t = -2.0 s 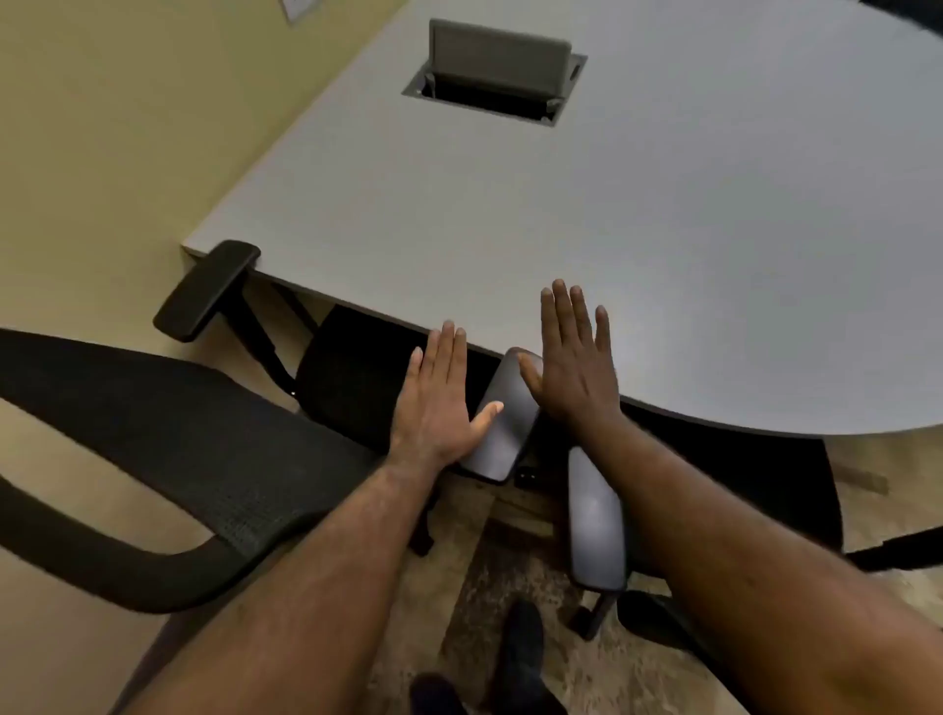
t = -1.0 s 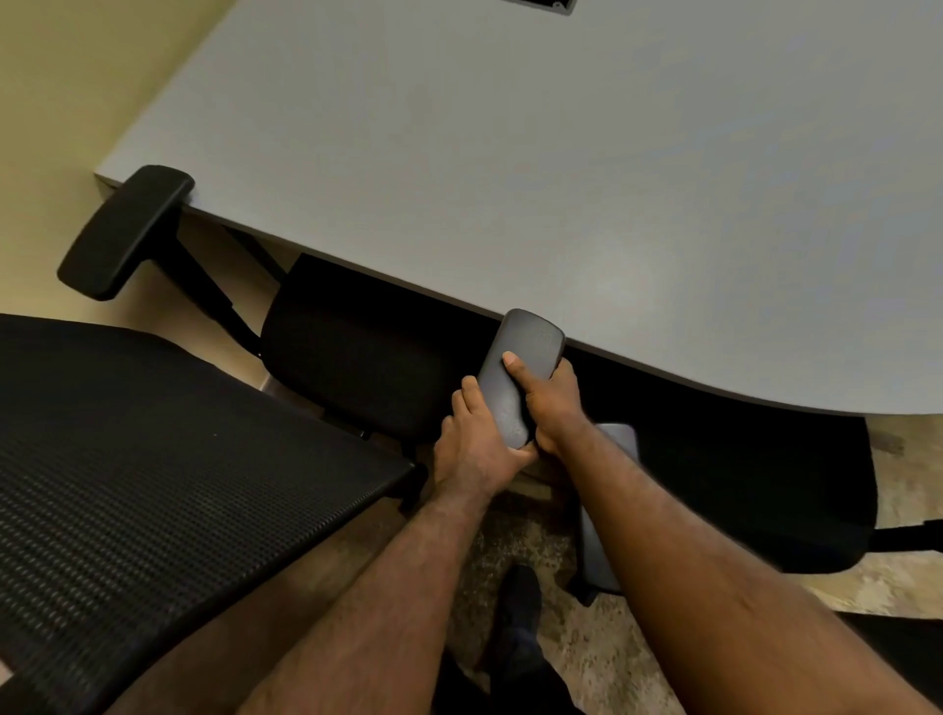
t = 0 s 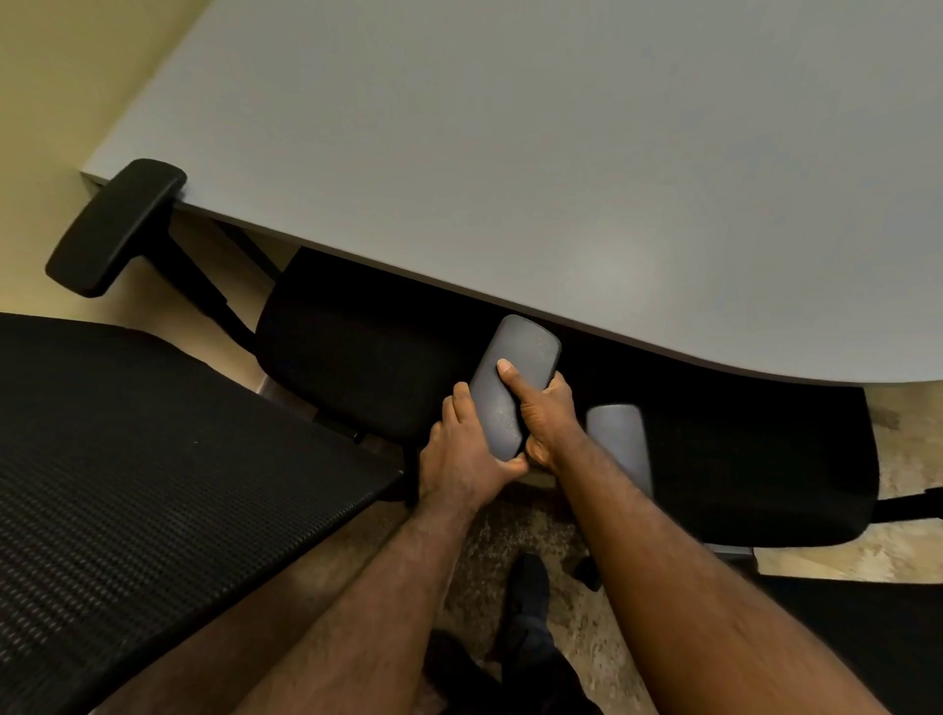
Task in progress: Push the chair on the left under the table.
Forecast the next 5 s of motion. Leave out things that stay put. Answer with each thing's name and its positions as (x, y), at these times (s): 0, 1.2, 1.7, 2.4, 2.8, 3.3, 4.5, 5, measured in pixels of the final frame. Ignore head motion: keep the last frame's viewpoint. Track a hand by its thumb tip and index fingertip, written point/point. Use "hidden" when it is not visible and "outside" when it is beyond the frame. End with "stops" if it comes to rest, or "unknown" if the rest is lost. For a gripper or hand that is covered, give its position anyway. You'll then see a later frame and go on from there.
black mesh-back office chair: (295, 413) (306, 425) (285, 416) (190, 493) (190, 493) (29, 573) (124, 593) (110, 705)
left hand: (532, 457)/(463, 378) (509, 471)/(459, 399) (510, 462)/(442, 386) (385, 307)/(321, 198) (61, 237)/outside outside outside outside
right hand: (498, 364)/(519, 368) (490, 388)/(508, 391) (494, 386)/(537, 378) (448, 256)/(499, 209) outside/(169, 70) outside outside outside

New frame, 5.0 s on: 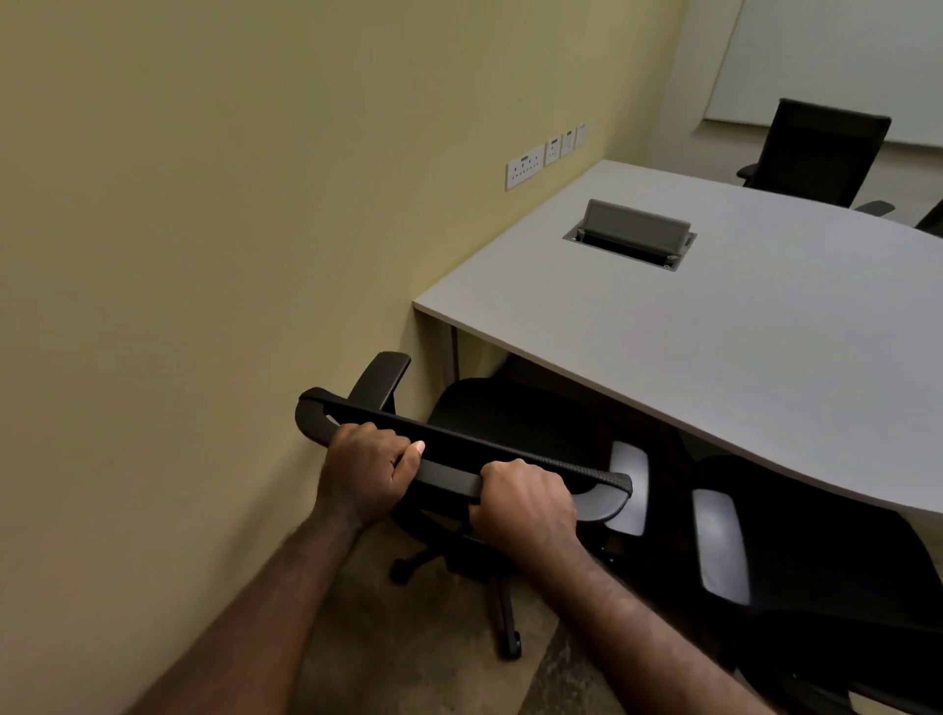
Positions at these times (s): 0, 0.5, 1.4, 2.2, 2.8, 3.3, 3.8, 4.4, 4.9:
black mesh-back office chair: (479, 486) (504, 507) (534, 500) (435, 467) (498, 455) (501, 461) (497, 465) (502, 488) (500, 478)
left hand: (412, 436)/(396, 466) (468, 466)/(453, 497) (554, 459)/(522, 444) (325, 367)/(310, 357) (367, 424)/(351, 431) (375, 429)/(377, 435) (377, 435)/(378, 434) (381, 460)/(383, 464) (375, 450)/(370, 453)
right hand: (474, 485)/(486, 492) (545, 502)/(557, 503) (579, 503)/(603, 457) (342, 296)/(401, 276) (352, 393)/(397, 381) (348, 409)/(381, 408) (352, 412)/(375, 415) (360, 439)/(382, 438) (358, 411)/(404, 418)

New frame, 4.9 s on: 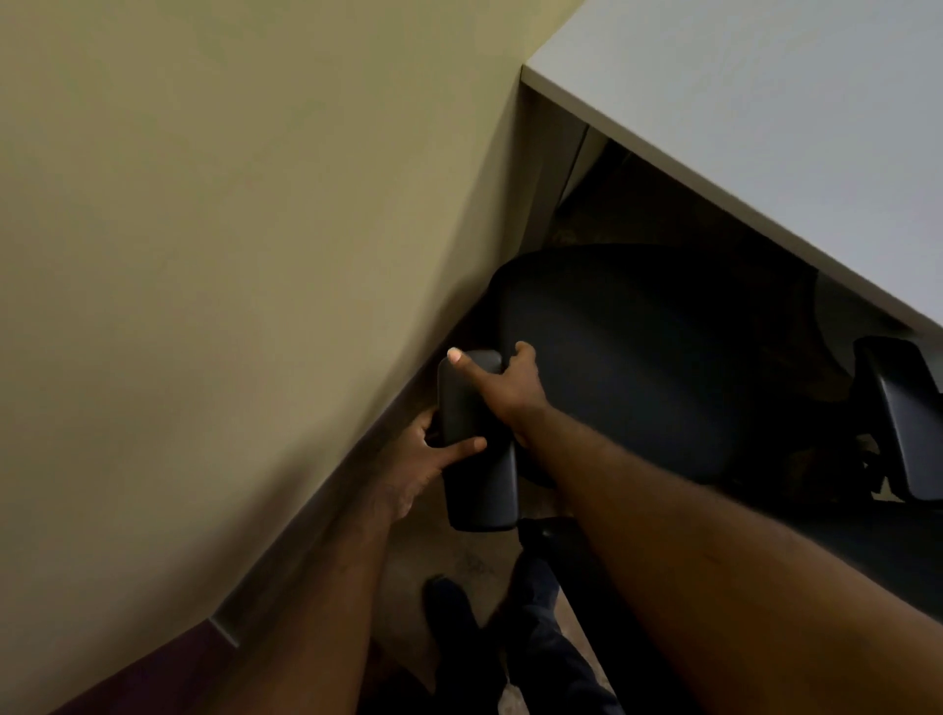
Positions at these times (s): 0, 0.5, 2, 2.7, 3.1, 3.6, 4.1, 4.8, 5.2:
black mesh-back office chair: (707, 486) (757, 603) (876, 667) (771, 656) (737, 644) (731, 608) (770, 506) (826, 421) (818, 355)
left hand: (489, 439)/(460, 407) (519, 369)/(463, 299) outside outside outside outside (829, 575)/(799, 504) (942, 361)/(920, 317) (898, 230)/(889, 196)
right hand: (447, 354)/(514, 340) (549, 187)/(620, 178) outside outside outside outside outside outside outside

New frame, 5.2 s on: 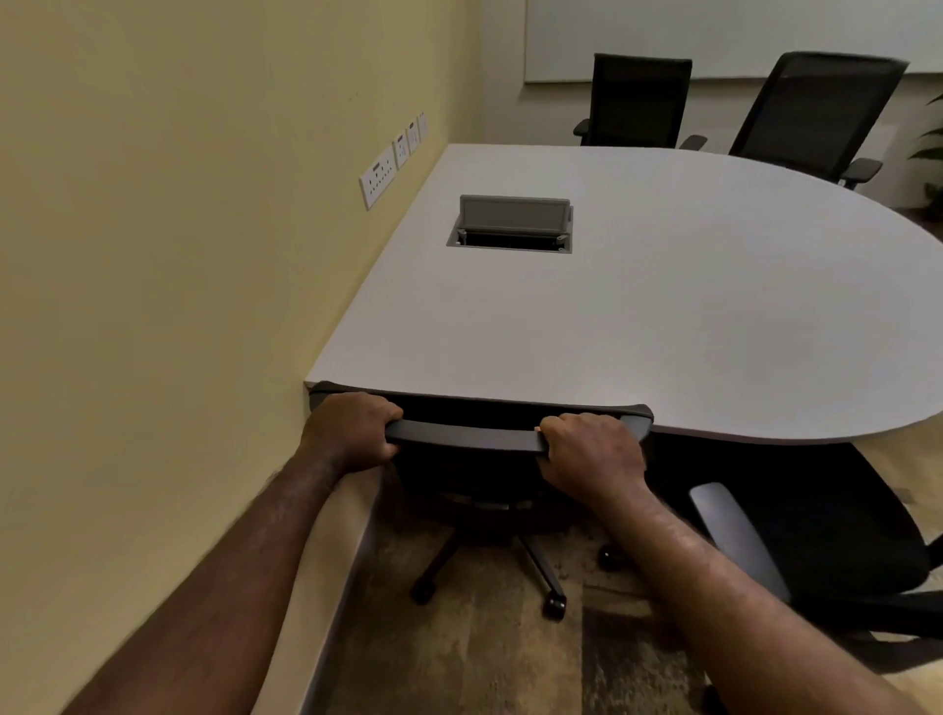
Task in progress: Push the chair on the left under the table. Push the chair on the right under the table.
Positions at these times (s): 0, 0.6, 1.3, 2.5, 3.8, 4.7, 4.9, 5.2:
black mesh-back office chair: (483, 472) (487, 446) (483, 439) (623, 461) stops
black mesh-back office chair: (840, 582) (840, 582) (840, 582) (840, 582) (840, 582) (840, 582) (840, 582) (855, 603)
left hand: (394, 441)/(387, 431) (404, 394)/(396, 386) (392, 378)/(385, 370) (886, 536)/(906, 434) outside outside outside outside
right hand: (539, 442)/(548, 439) (537, 395)/(548, 394) (518, 381)/(531, 381) outside outside outside outside outside

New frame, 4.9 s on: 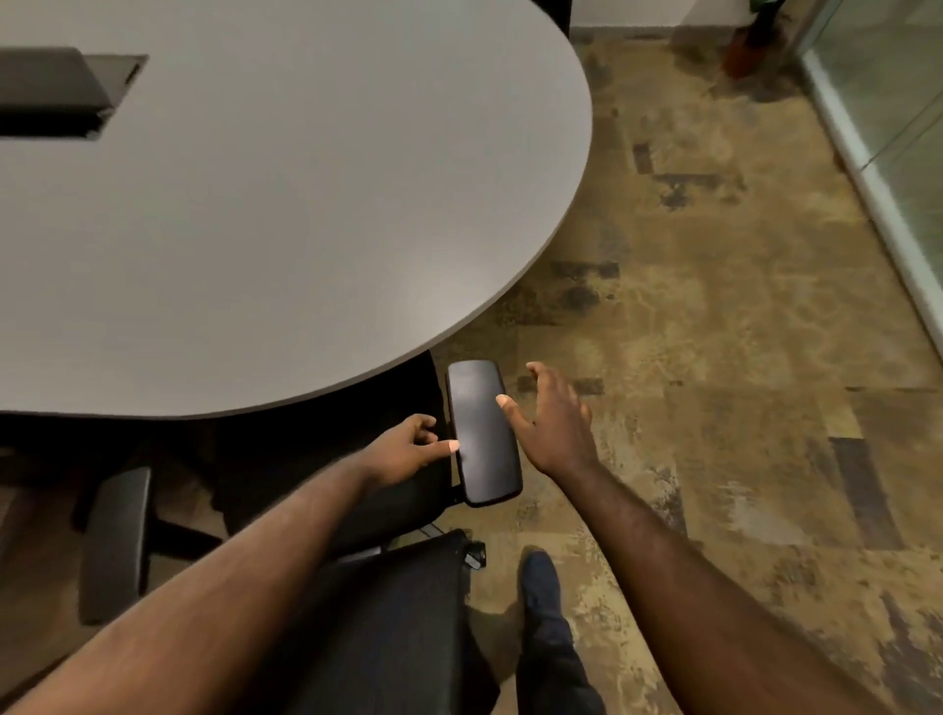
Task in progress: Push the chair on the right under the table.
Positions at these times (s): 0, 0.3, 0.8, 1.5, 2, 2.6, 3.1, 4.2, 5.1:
black mesh-back office chair: (332, 553) (328, 561) (322, 570) (323, 578) (320, 583) (311, 576) (311, 576) (321, 567) (284, 493)
left hand: (458, 445)/(436, 422) (487, 446)/(457, 436) (522, 447)/(467, 438) (513, 462)/(489, 468) (513, 460)/(489, 473) (470, 427)/(435, 409) (262, 534)/(246, 493) outside (1, 629)/(3, 596)
right hand: (504, 393)/(534, 360) (487, 387)/(513, 372) (456, 395)/(473, 401) (457, 413)/(476, 412) (459, 420)/(476, 418) (446, 388)/(465, 336) (300, 547)/(318, 438) outside (260, 555)/(276, 534)

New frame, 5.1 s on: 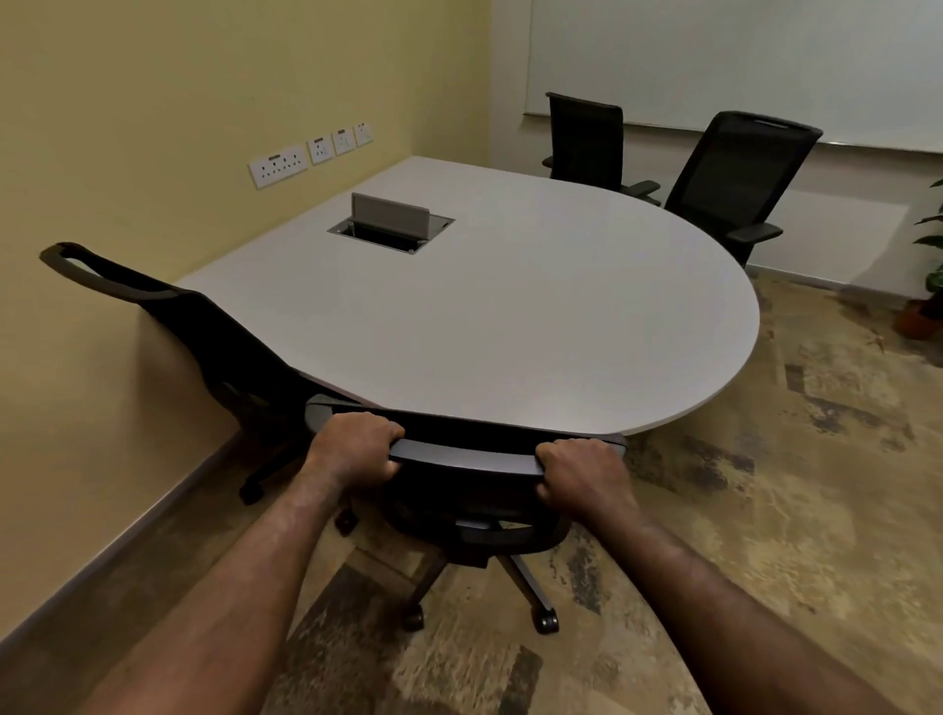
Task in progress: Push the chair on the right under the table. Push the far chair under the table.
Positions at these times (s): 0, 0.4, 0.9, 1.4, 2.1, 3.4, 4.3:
black mesh-back office chair: (471, 494) (475, 462) (481, 448) (481, 448) (511, 462) hidden hidden
left hand: (395, 458)/(393, 446) (414, 420)/(410, 411) (426, 406)/(419, 399) (420, 407)/(416, 404) (575, 362)/(551, 288) (916, 229)/(890, 182) (900, 220)/(863, 194)
right hand: (538, 473)/(546, 468) (544, 429)/(551, 424) (553, 415)/(560, 412) (550, 420)/(558, 413) (677, 350)/(716, 294) outside outside

